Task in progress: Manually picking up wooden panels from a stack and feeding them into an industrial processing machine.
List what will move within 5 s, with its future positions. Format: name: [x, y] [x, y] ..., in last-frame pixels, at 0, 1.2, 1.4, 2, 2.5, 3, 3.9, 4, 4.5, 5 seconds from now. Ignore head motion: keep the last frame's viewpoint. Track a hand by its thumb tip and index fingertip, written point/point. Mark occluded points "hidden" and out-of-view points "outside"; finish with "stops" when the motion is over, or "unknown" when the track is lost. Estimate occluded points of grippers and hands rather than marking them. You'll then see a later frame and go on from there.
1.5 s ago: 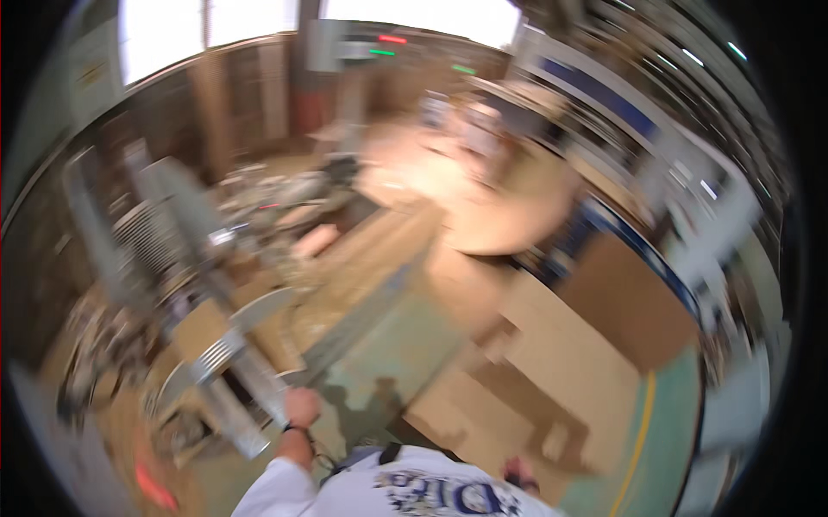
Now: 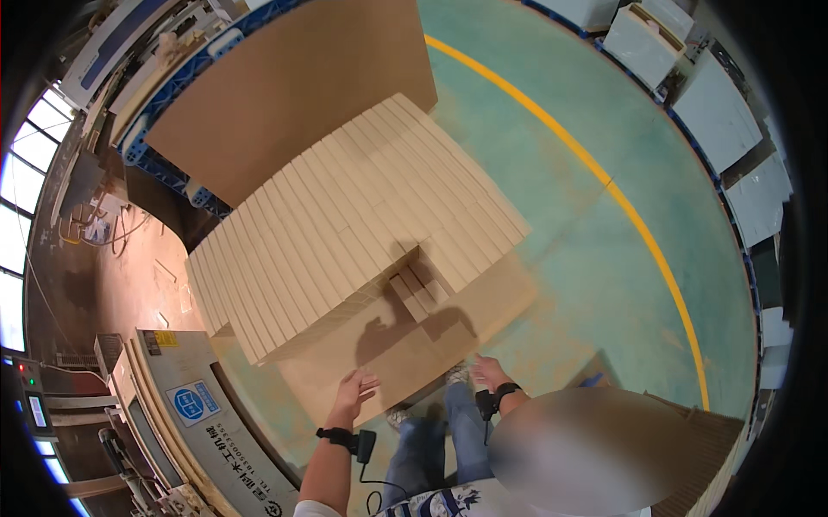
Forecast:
stack of wooden slats: [408, 300] [410, 309] [409, 312] [417, 354] [408, 383] [406, 382] [327, 463] [296, 486] outside hidden
left hand: [364, 370]/[368, 372] [399, 320]/[407, 324] [401, 317]/[415, 322] [408, 366]/[416, 367] [400, 395]/[405, 395] [415, 405]/[400, 395] [325, 503]/[298, 487] outside/[270, 514] unknown
right hand: [472, 355]/[470, 362] [418, 333]/[419, 324] [427, 322]/[426, 324] [425, 377]/[422, 375] [417, 398]/[414, 396] [426, 395]/[422, 397] [345, 451]/[341, 445] [317, 478]/[310, 472] outside outside

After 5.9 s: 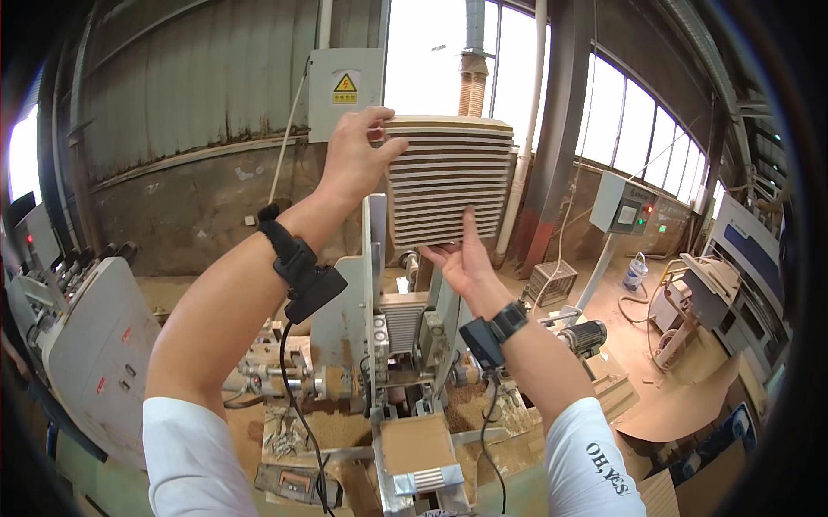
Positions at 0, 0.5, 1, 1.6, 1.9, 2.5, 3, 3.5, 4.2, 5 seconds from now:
stack of wooden slats: [446, 181] [409, 184] [409, 203] [411, 237] [411, 252] [404, 268] [408, 268] [402, 274] stops
left hand: [401, 143]/[391, 114] [371, 152]/[365, 135] [377, 170]/[374, 152] [387, 202]/[392, 184] [396, 227]/[390, 221] [390, 255]/[381, 237] [396, 238]/[396, 234] [444, 365]/[435, 348] outside outside
right hand: [473, 208]/[442, 219] [432, 203]/[411, 219] [423, 226]/[400, 237] [415, 256]/[394, 264] [415, 268]/[396, 277] [428, 268]/[422, 270] [550, 374]/[544, 376] [605, 458]/[598, 459] outside [445, 515]/[458, 491]

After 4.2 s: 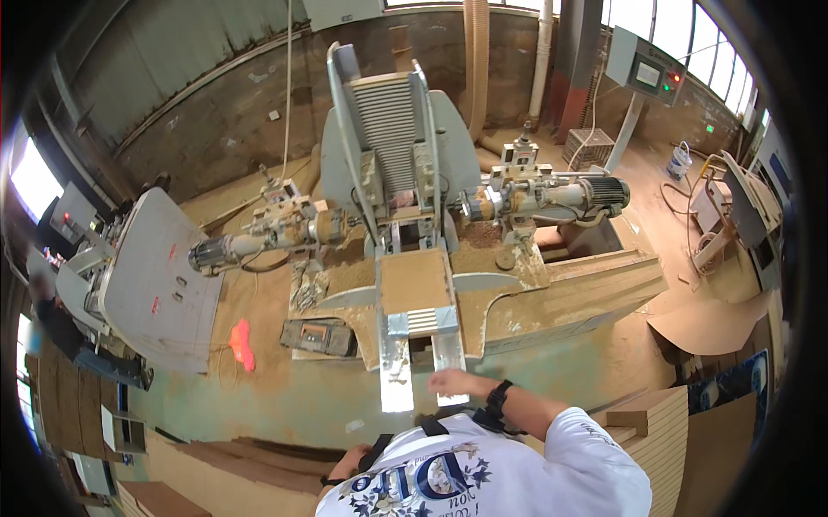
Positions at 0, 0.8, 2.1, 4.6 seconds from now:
left hand: [377, 458]/[375, 452] [357, 476]/[353, 476] [362, 484]/[361, 489] unknown
right hand: [429, 393]/[429, 388] [448, 368]/[462, 342] [456, 314]/[457, 323] [431, 354]/[420, 335]

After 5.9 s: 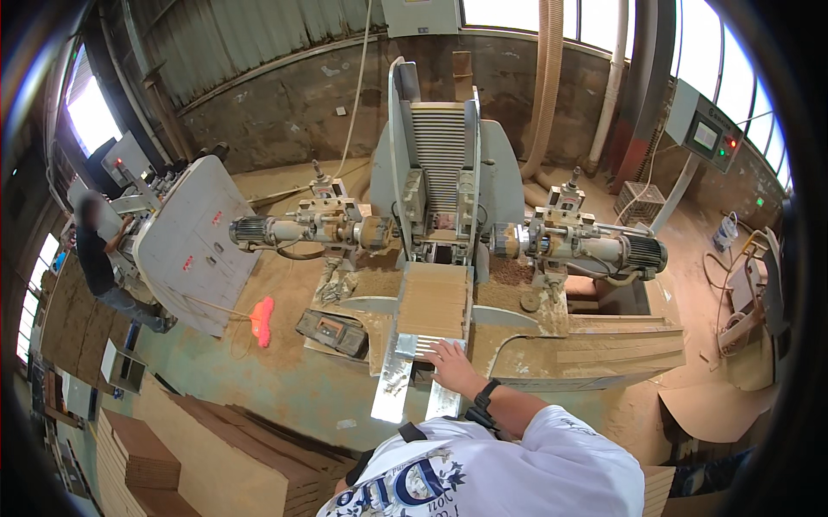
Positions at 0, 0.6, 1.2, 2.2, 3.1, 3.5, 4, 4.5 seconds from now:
bundle of wooden slats with machined ends: [433, 302] [433, 302] [431, 311] [424, 356] [424, 356] [424, 356] [421, 357] [435, 354]
ribbed metal block with taped ends: [430, 346] [423, 351] [430, 372] [427, 308] [430, 285] [431, 285] [427, 286] [434, 285]
right hand: [434, 377]/[428, 355] [431, 374]/[423, 352] [436, 388]/[437, 363] [432, 309]/[433, 303] [441, 300]/[439, 270] [440, 300]/[437, 268] [423, 315]/[422, 291] [431, 331]/[428, 306]

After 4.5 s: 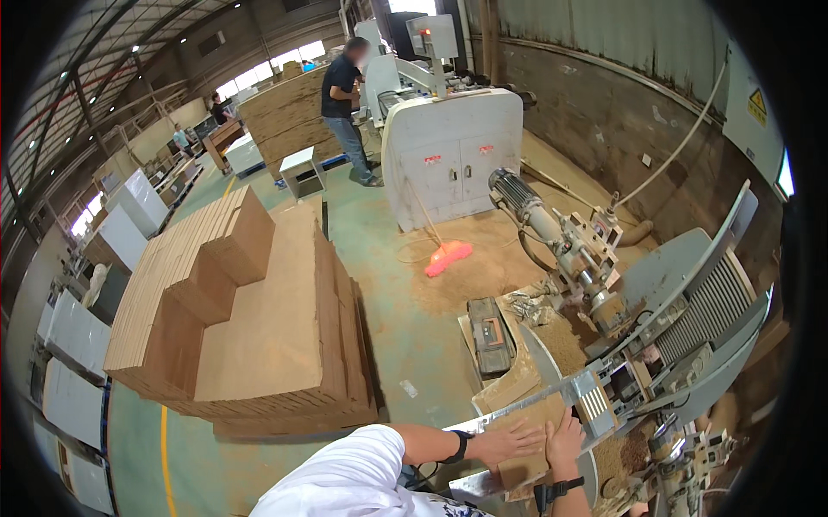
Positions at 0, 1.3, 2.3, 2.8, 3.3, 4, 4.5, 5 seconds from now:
bundle of wooden slats with machined ends: [528, 443] [534, 441] [540, 421] [553, 471] [539, 458] [536, 437] [458, 346] [299, 317]
left hand: [495, 474]/[542, 446] [517, 457]/[518, 455] [517, 448]/[511, 426] [512, 473]/[528, 471] [518, 466]/[531, 464] [509, 439]/[526, 436] [425, 330]/[451, 335] [268, 299]/[282, 300]
right hand: [549, 427]/[571, 408] [546, 429]/[572, 419] [551, 427]/[578, 396] [555, 454]/[577, 434] [543, 441]/[566, 434] [541, 422]/[565, 414] [498, 374]/[525, 337] [329, 339]/[346, 325]

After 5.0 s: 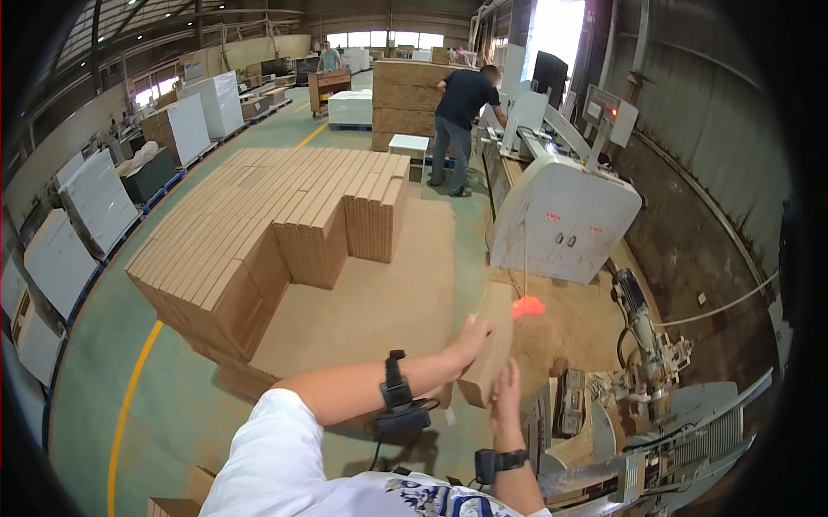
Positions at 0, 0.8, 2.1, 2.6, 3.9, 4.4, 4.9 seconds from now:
bundle of wooden slats with machined ends: [488, 344] [374, 280] [344, 260] [345, 249] [340, 235] stops
left hand: [491, 323]/[491, 325] [374, 285]/[367, 293] [336, 300]/[342, 298] [323, 328]/[330, 332] [275, 386]/[282, 386] [284, 392]/[288, 384] [330, 358]/[338, 356]
right hand: [500, 373]/[509, 362] [385, 293]/[372, 299] [357, 250]/[347, 264] [341, 253]/[354, 252] [384, 217]/[393, 208] [390, 222]/[402, 214] [462, 366]/[470, 365]

